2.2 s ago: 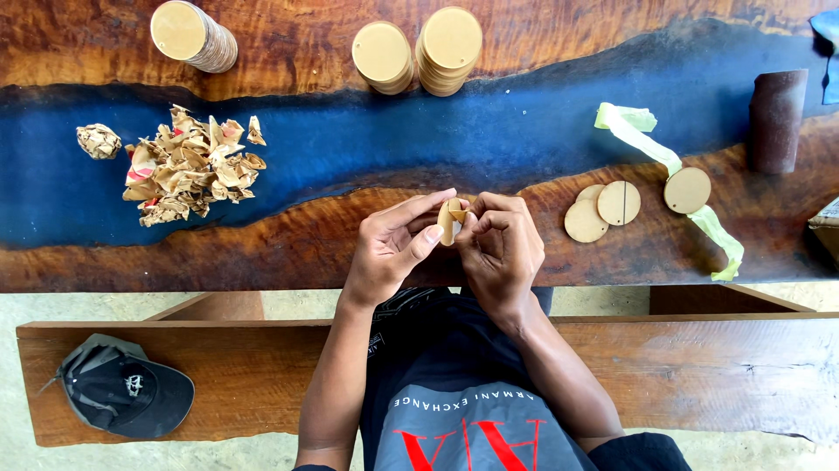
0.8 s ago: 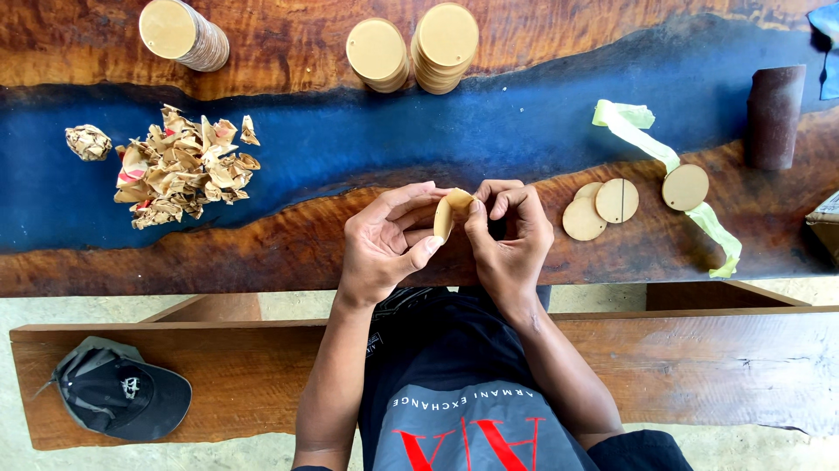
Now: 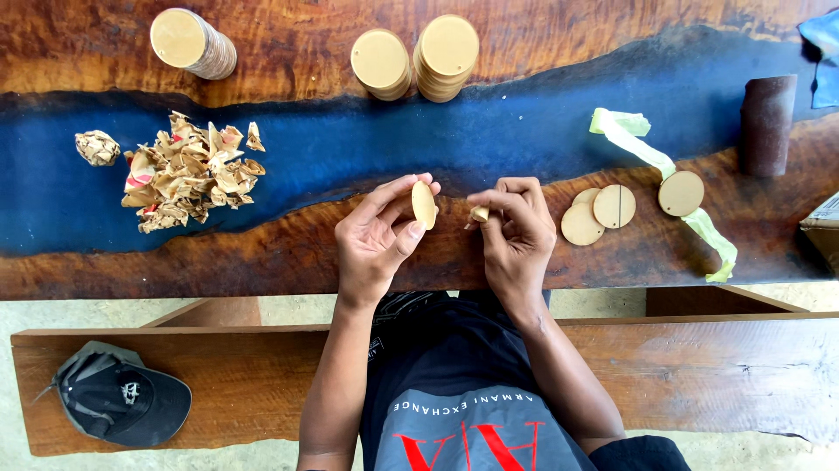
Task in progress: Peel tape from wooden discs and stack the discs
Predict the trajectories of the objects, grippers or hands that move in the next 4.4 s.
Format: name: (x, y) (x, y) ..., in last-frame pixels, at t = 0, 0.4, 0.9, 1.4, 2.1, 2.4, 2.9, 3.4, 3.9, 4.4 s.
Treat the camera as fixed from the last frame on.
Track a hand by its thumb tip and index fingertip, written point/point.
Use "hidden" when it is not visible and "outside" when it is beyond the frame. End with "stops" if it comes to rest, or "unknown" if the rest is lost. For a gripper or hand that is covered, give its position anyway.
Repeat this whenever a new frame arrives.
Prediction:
round wooden disc: (423, 205) (424, 206) (424, 211) (422, 214) (421, 218) (418, 219) (399, 217) hidden hidden hidden
piece of brown backing tape: (478, 215) (475, 201) (468, 200) (456, 218) (485, 199) (448, 216) (446, 220) hidden hidden hidden
left hand: (428, 224)/(415, 180) (427, 224)/(418, 180) (426, 229)/(418, 185) (423, 232)/(414, 187) (423, 234)/(413, 190) (421, 235)/(412, 193) (405, 231)/(392, 188) (393, 225)/(372, 185) (343, 205)/(320, 169) (348, 198)/(325, 174)
right hand: (486, 196)/(474, 195) (482, 199)/(481, 187) (477, 202)/(474, 189) (459, 214)/(462, 198) (482, 210)/(487, 186) (453, 219)/(455, 207) (445, 223)/(455, 212) (216, 204)/(201, 205) (194, 167)/(195, 171) (192, 161)/(166, 158)

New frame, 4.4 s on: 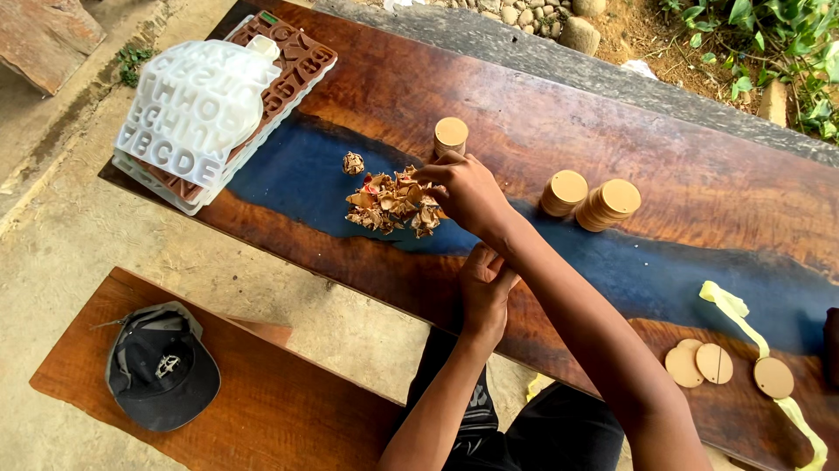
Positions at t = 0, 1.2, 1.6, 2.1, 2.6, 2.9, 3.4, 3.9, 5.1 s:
round wooden disc: hidden (527, 251) (559, 206) (567, 187) stops
round wooden disc: (773, 378) (773, 378) (773, 378) (773, 378) (773, 378) (773, 378) (780, 377) (774, 377) (735, 377)
yellow tape strip: (756, 338) (756, 338) (756, 338) (756, 338) (756, 338) (756, 338) (756, 338) (756, 338) (708, 333)
left hand: (524, 256)/(513, 235) (514, 245)/(524, 233) (517, 245)/(528, 260) (514, 246)/(523, 273) (526, 253)/(532, 269) (531, 254)/(536, 269) (541, 262)/(550, 272) (544, 262)/(552, 272) (736, 363)/(743, 363)
right hand: (430, 192)/(420, 183) (532, 268)/(520, 234) (553, 224)/(564, 182) (562, 198)/(589, 156) (580, 211)/(617, 173) (628, 268)/(657, 247) (771, 374)/(802, 355) (768, 369)/(808, 358) (745, 377)/(789, 356)

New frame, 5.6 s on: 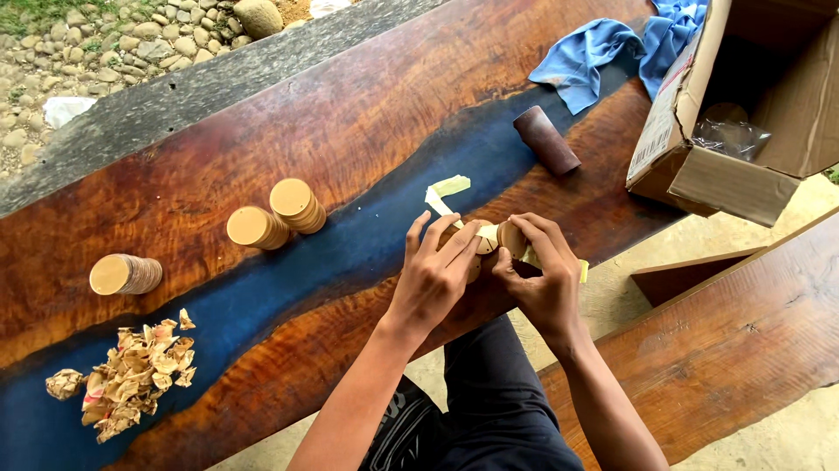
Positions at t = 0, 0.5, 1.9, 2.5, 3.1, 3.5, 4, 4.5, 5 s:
round wooden disc: (513, 238) (488, 242) (505, 248) (516, 248) (556, 264) (561, 250) hidden hidden hidden
yellow tape strip: (485, 235) (470, 225) (487, 229) (496, 230) (507, 231) (501, 203) (511, 168) stops
left hand: (472, 248)/(480, 238) (465, 243)/(473, 229) (473, 241)/(482, 230) (476, 236)/(484, 227) (479, 236)/(488, 225) (460, 206)/(465, 190) (460, 175)/(473, 170) (450, 174)/(461, 161) (430, 209)/(441, 194)
right hand: (504, 249)/(513, 218) (474, 253)/(475, 224) (488, 251)/(499, 224) (488, 253)/(512, 224) (539, 283)/(589, 262) (560, 248)/(573, 225) (531, 252)/(519, 230) (517, 240)/(503, 226) (459, 255)/(455, 228)

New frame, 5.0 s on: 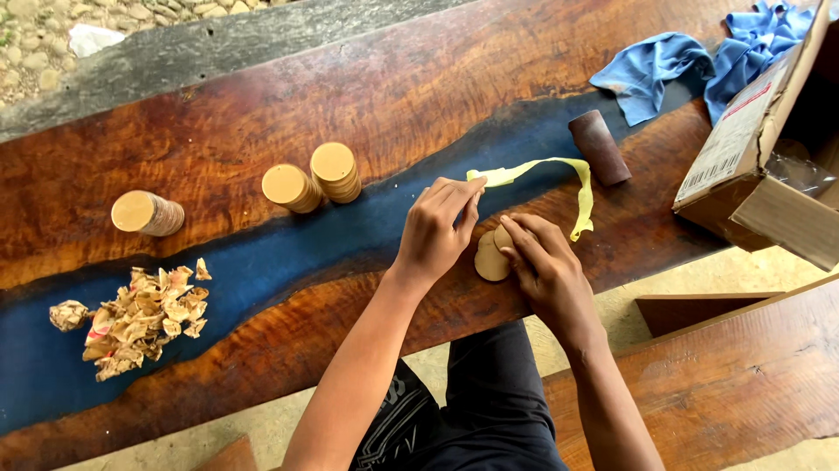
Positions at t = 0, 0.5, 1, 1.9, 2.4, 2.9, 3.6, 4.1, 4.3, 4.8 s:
round wooden disc: hidden hidden (501, 250) (460, 235) (376, 270) (372, 274) (386, 270) (386, 273) stops
yellow tape strip: (568, 161) (564, 160) (555, 156) (547, 156) stops
round wooden disc: (492, 264) (494, 252) (496, 250) stops
left hand: (474, 196)/(490, 182) (477, 191)/(488, 187) (466, 185)/(478, 183) (444, 219)/(457, 227) (358, 275)/(373, 266) (350, 283)/(367, 265) (369, 285)/(382, 278) (364, 292)/(382, 286) (365, 292)/(381, 284) (371, 295)/(381, 289)
right hand: (499, 247)/(499, 218) (484, 264)/(491, 219) (483, 270)/(505, 205) (445, 250)/(473, 210) (387, 267)/(382, 263) (404, 262)/(377, 257) (396, 265)/(389, 245) (397, 266)/(387, 247) (397, 268)/(387, 247) (394, 274)/(385, 256)

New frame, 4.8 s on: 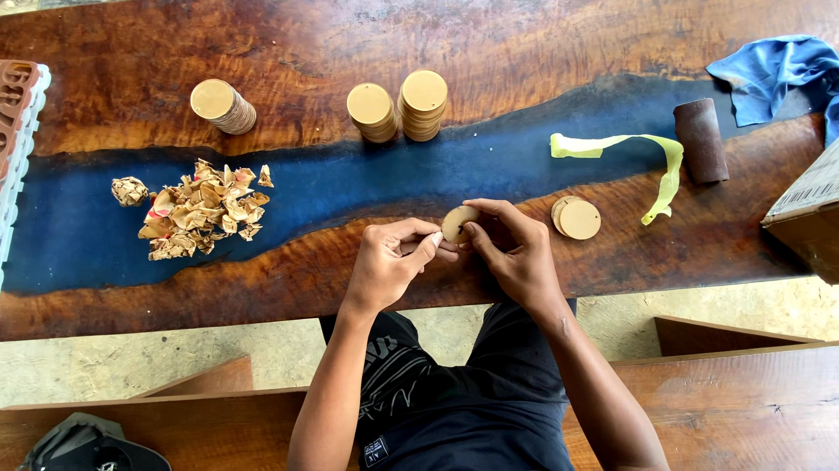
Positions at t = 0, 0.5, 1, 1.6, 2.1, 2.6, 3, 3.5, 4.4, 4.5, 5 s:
left hand: (441, 238)/(452, 235) (440, 241)/(449, 241) (442, 240)/(453, 244) (438, 239)/(453, 247) (442, 239)/(457, 245) (439, 240)/(456, 244) (438, 246)/(449, 252) (441, 248)/(446, 259) (441, 247)/(447, 258) (441, 247)/(446, 258) (440, 241)/(451, 252)
right hand: (467, 223)/(463, 202) (465, 227)/(463, 208) (472, 220)/(466, 199) (465, 228)/(461, 206) (465, 225)/(462, 206) (465, 229)/(463, 210) (466, 232)/(460, 214) (462, 234)/(456, 218) (465, 232)/(457, 215) (463, 232)/(455, 216) (465, 228)/(459, 211)

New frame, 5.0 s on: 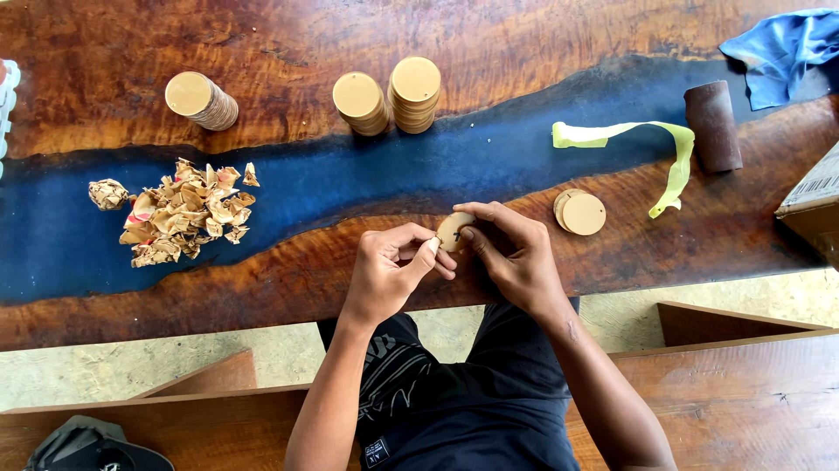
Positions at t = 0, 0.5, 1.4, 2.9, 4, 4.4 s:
left hand: (436, 243)/(447, 255) (437, 248)/(444, 262) (437, 243)/(446, 255) (437, 244)/(445, 264) (438, 245)/(439, 271) (440, 250)/(437, 274)

